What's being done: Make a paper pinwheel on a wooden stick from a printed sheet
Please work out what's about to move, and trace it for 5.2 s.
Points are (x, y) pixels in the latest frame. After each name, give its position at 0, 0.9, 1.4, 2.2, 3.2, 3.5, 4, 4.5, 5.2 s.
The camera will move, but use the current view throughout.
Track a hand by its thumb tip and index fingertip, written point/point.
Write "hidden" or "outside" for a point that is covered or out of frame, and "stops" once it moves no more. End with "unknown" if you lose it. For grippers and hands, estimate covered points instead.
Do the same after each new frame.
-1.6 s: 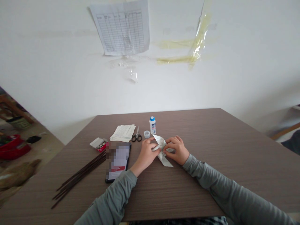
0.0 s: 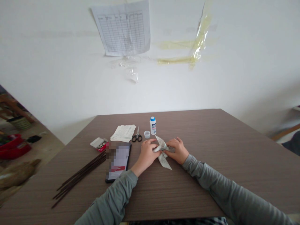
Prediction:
left hand: (158, 152)/(161, 150) (159, 151)/(160, 151) (158, 151)/(161, 152) (159, 150)/(160, 149) (155, 148)/(156, 148) (156, 147)/(156, 148) (156, 148)/(156, 148) (156, 158)/(155, 149) (153, 156)/(154, 148)
right hand: (164, 151)/(162, 149) (162, 152)/(163, 151) (162, 151)/(164, 151) (164, 150)/(165, 149) (167, 147)/(163, 142) (168, 146)/(164, 141) (167, 145)/(164, 141) (172, 143)/(169, 139) (173, 144)/(170, 141)

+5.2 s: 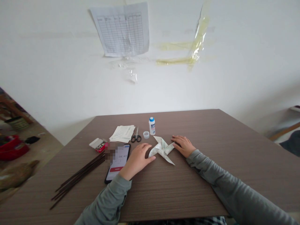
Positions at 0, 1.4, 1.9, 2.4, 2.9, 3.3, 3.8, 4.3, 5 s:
brown wooden stick: hidden (108, 154) (112, 150) (143, 144) (150, 149) (149, 149) stops
left hand: (152, 157)/(154, 149) (100, 155)/(104, 157) (108, 152)/(110, 154) (138, 147)/(141, 150) (146, 151)/(148, 153) (145, 150)/(147, 153) (141, 152)/(144, 152) (141, 153)/(144, 153) (142, 153)/(145, 156)
right hand: (172, 144)/(169, 142) (172, 145)/(169, 142) (172, 145)/(169, 141) (172, 145)/(169, 141) (172, 145)/(169, 141) (172, 145)/(169, 142) (165, 144)/(164, 141) (163, 149)/(164, 147) (167, 148)/(164, 144)

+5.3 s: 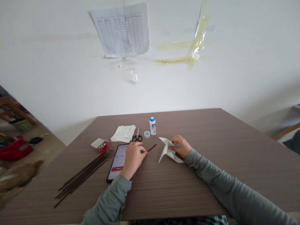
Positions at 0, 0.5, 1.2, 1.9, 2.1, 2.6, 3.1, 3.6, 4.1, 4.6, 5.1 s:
brown wooden stick: (150, 149) (154, 149) (158, 148) (159, 146) (159, 147) (159, 147) (159, 147) (159, 147) (160, 148) (159, 155) (160, 157)
left hand: (143, 152)/(147, 155) (148, 151)/(151, 153) (150, 150)/(154, 152) (151, 148)/(156, 150) (152, 148)/(156, 150) (152, 148)/(156, 150) (151, 149)/(156, 150) (151, 148)/(157, 149) (150, 150)/(156, 150) (152, 155)/(157, 158) (152, 156)/(155, 159)
right hand: (168, 148)/(168, 147) (167, 147)/(169, 148) (168, 146)/(169, 149) (168, 142)/(170, 146) (169, 143)/(169, 146) (169, 143)/(169, 145) (168, 142)/(167, 143) (169, 142)/(166, 143) (168, 145)/(168, 144) (169, 153)/(171, 151) (171, 156)/(170, 155)

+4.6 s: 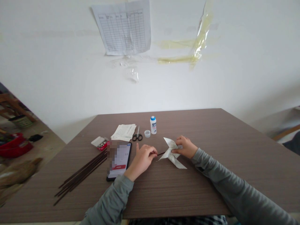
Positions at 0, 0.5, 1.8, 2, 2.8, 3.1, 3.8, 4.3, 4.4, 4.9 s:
left hand: (153, 154)/(157, 157) (153, 155)/(156, 158) (153, 156)/(158, 157) (154, 155)/(158, 156) (154, 155)/(158, 155) (154, 155)/(158, 153) (154, 154)/(157, 151) (155, 154)/(157, 146) stops

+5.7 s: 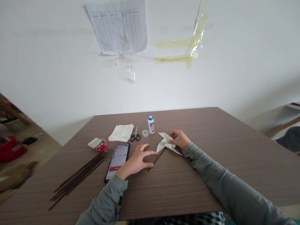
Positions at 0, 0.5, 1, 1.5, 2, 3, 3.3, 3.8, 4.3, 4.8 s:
paper pinwheel: (167, 142) (160, 136) (161, 135) (161, 133) (161, 133) (185, 123) (185, 123) (186, 123) (195, 121) (205, 121)
brown wooden stick: (157, 159) (159, 154) (160, 153) (169, 149) (172, 142) (194, 131) (194, 131) (195, 131) (204, 130) (214, 129)
left hand: (152, 165)/(156, 155) (156, 159)/(153, 144) (152, 154)/(152, 143) (150, 153)/(150, 142) (150, 153)/(149, 142) (151, 155)/(150, 144) stops
right hand: (168, 142)/(169, 139) (168, 140)/(166, 137) (162, 151)/(158, 150) (166, 148)/(169, 147) (175, 144)/(173, 145) (196, 133)/(195, 135) (196, 134)/(192, 135) (198, 133)/(192, 134) (208, 132)/(202, 132) (220, 131)/(213, 133)

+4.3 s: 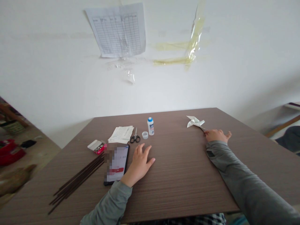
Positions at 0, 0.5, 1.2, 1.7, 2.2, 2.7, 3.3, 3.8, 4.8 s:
paper pinwheel: (195, 122) (205, 122) stops
brown wooden stick: (203, 131) (214, 130) (219, 134) stops
square printed paper sheet: hidden hidden (122, 133) (122, 133) (122, 133) (122, 132) (123, 132) (124, 133) (147, 147)
left hand: (151, 158)/(151, 147) (151, 158)/(151, 148) (151, 158)/(152, 149) (151, 158)/(152, 149) (129, 141)/(131, 139) (127, 141)/(126, 141) (123, 138)/(126, 140) (122, 137)/(125, 137) (148, 161)/(152, 163)
right hand: (208, 133)/(202, 133) (220, 132)/(212, 134) (175, 142)/(171, 135) (171, 147)/(168, 139) stops

